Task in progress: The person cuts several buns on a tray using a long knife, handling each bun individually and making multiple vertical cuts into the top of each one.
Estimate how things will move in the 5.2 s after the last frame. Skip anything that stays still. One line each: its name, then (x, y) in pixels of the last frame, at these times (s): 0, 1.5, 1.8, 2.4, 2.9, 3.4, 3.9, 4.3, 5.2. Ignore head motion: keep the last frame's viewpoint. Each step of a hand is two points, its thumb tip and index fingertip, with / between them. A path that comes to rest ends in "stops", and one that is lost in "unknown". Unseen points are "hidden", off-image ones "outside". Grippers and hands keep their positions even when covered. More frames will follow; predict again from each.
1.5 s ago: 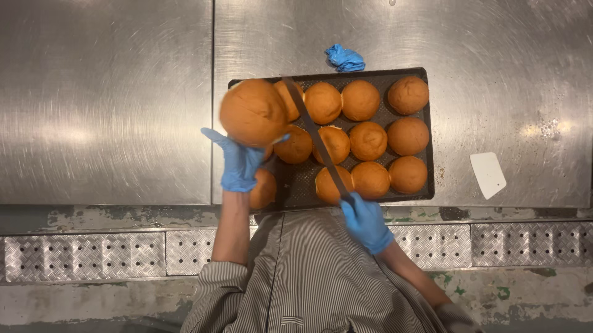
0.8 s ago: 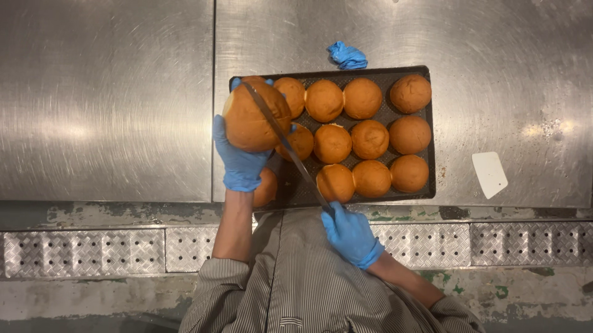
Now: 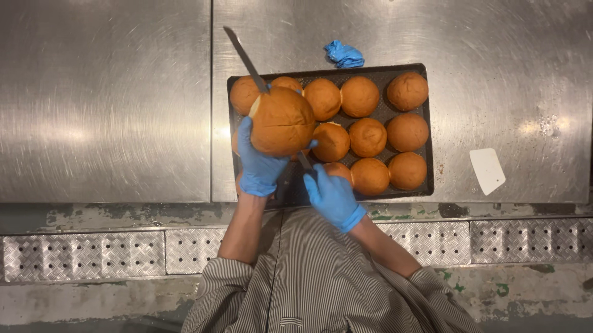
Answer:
long serrated knife: (276, 109) (299, 125) (287, 118) (294, 150) (380, 154) (375, 152) (375, 154) (376, 154) (413, 146)
round golden bun: (282, 121) (283, 121) (277, 118) (271, 112) (287, 163) (297, 185) stops
round golden bun: (335, 178) (335, 178) (335, 178) (335, 178) (335, 178) (335, 178) (340, 184) (345, 192) (342, 200)
left hand: (245, 121)/(272, 103) (243, 121)/(266, 98) (237, 114)/(263, 96) (231, 107)/(257, 91) (275, 153)/(278, 149) (328, 182)/(322, 166) (344, 184)/(328, 170) (337, 198)/(326, 170) (338, 202)/(339, 180)
right hand: (306, 178)/(314, 168) (320, 197)/(324, 190) (315, 191)/(318, 182) (319, 202)/(327, 191) (405, 219)/(399, 220) (394, 217)/(389, 217) (391, 216)/(387, 217) (389, 210)/(386, 215) (387, 182)/(378, 185)

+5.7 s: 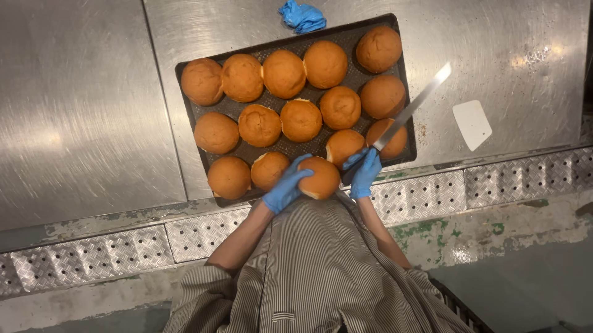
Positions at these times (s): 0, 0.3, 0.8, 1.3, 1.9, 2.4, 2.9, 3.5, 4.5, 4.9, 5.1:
long serrated knife: (404, 117) (397, 110) (321, 103) (294, 126) (278, 140) (268, 127) (322, 115) (275, 121) (255, 105) (329, 158) (311, 112)
round golden bun: (319, 178) (289, 167) (281, 118) (257, 106) (238, 109) (239, 114) (224, 93) (237, 108) (253, 115) (184, 95) (211, 97)
left hand: (312, 172)/(312, 157) (267, 164)/(285, 151) (235, 114)/(275, 94) (211, 103)/(250, 80) (199, 111)/(235, 86) (193, 111)/(231, 74) (169, 117)/(210, 86) (195, 107)/(220, 73) (208, 108)/(242, 86) (139, 123)/(178, 79) (153, 117)/(193, 79)
right hand: (374, 150)/(363, 153) (366, 150)/(357, 152) (334, 184)/(333, 176) (327, 197)/(330, 190) (313, 197)/(317, 187) (309, 187)/(316, 175) (339, 182)/(335, 176) (312, 195)/(314, 185) (297, 174)/(302, 159) (346, 192)/(347, 186) (333, 182)/(330, 173)

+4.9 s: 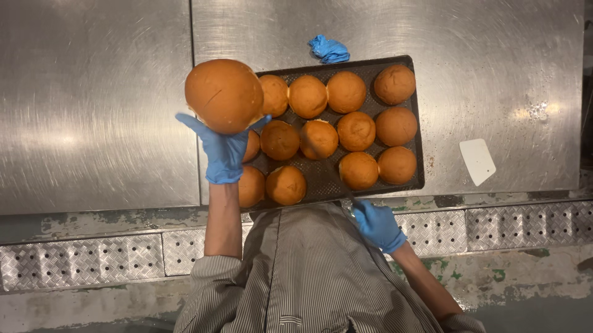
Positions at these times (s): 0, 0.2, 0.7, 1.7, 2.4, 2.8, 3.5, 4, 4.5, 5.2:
long serrated knife: (339, 175) (329, 129) (291, 107) (278, 97) (277, 116) (376, 172) (384, 159) (390, 158) (407, 154) (413, 126)
round golden bun: (224, 96) (247, 101) (272, 106) (278, 109) (274, 104) (278, 128) (322, 175) (322, 185) stops
round golden bun: (359, 170) (359, 170) (359, 170) (359, 170) (359, 170) (359, 170) (359, 170) (362, 173) (368, 179) (344, 161)
left hand: (180, 115)/(219, 83) (193, 111)/(231, 85) (224, 103)/(256, 76) (229, 105)/(258, 88) (229, 99)/(258, 83) (246, 117)/(268, 115) (324, 167)/(315, 155) (355, 177)/(348, 159) (368, 180)/(359, 162) (313, 141)/(339, 145)
right hand: (352, 209)/(353, 204) (342, 196)/(340, 188) (315, 189)/(316, 178) (307, 174)/(311, 164) (309, 183)/(314, 173) (383, 228)/(380, 222) (390, 217)/(390, 217) (390, 216)/(390, 217) (383, 202)/(376, 204) (370, 188)/(363, 186)

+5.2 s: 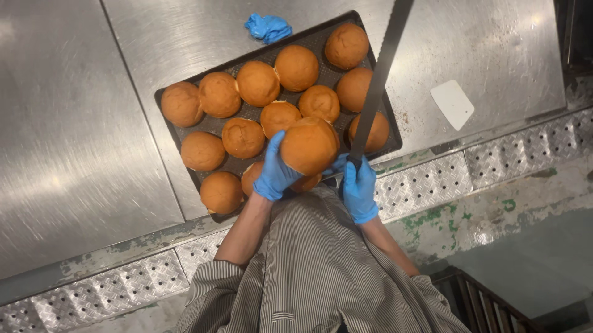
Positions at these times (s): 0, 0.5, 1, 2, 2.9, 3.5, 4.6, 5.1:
long serrated knife: (377, 89) (294, 116) (289, 133) (280, 141) (257, 101) (257, 85) (311, 135) (250, 94)
round golden bun: (309, 146) (280, 121) (262, 117) (240, 116) (242, 112) (263, 122) (187, 102) (223, 107)
left hand: (279, 132)/(308, 128) (245, 114)/(276, 100) (227, 113)/(259, 95) (205, 112)/(235, 84) (199, 113)/(231, 90) (224, 117)/(246, 97) (140, 133)/(175, 96) (183, 117)/(205, 80)
right hand: (349, 164)/(342, 163) (324, 187)/(327, 178) (324, 191)/(328, 188) (319, 186)/(326, 175) (299, 176)/(299, 172) (299, 168)/(302, 161) (339, 185)/(340, 180) (290, 173)/(289, 169)

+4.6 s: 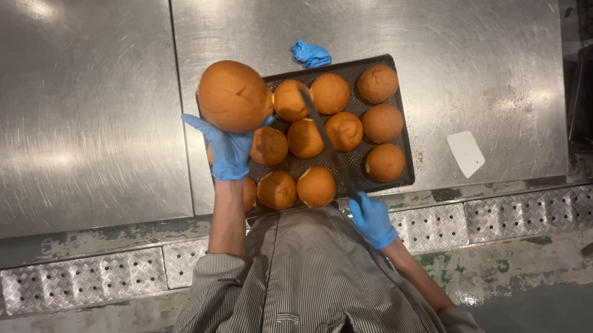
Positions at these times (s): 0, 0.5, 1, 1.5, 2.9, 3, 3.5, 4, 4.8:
long serrated knife: (331, 152) (291, 101) (291, 101) (271, 111) (406, 167) (425, 158) (448, 154) (462, 154) (374, 122)
round golden bun: (233, 96) (271, 106) (279, 113) (260, 109) (330, 158) (343, 169) (363, 169) stops
round golden bun: (385, 163) (385, 163) (385, 163) (385, 163) (385, 163) (385, 163) (385, 163) (394, 170) (365, 132)
left hand: (186, 115)/(220, 90) (233, 107)/(257, 80) (239, 108)/(260, 85) (221, 107)/(247, 91) (318, 143)/(316, 137) (337, 159)/(333, 149) (359, 161)/(355, 150) (401, 172)/(383, 154) (337, 120)/(363, 115)
right hand: (349, 204)/(351, 199) (312, 180)/(311, 176) (312, 186)/(315, 178) (305, 188)/(307, 176) (413, 216)/(413, 213) (425, 210)/(421, 210) (439, 206)/(430, 208) (446, 206)/(437, 208) (389, 194)/(390, 187)

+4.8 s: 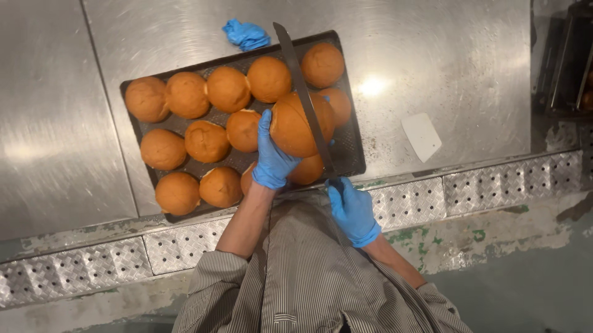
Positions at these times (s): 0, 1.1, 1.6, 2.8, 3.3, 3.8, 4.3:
long serrated knife: (309, 111) (233, 109) (228, 131) (206, 97) (229, 143) (225, 152) (227, 152)
round golden bun: (302, 123) (238, 127) (208, 131) (208, 118) (174, 115) (177, 122) (164, 117)
left hand: (266, 113)/(298, 104) (193, 126)/(223, 104) (158, 132)/(193, 97) (160, 121)/(192, 96) (129, 129)/(155, 93) (127, 131)/(160, 100) (116, 126)/(147, 94)
right hand: (332, 188)/(333, 180) (272, 179)/(280, 170) (270, 189)/(278, 180) (258, 180)/(257, 171) (270, 198)/(274, 190) (266, 197)/(271, 188) (277, 190)/(279, 183)

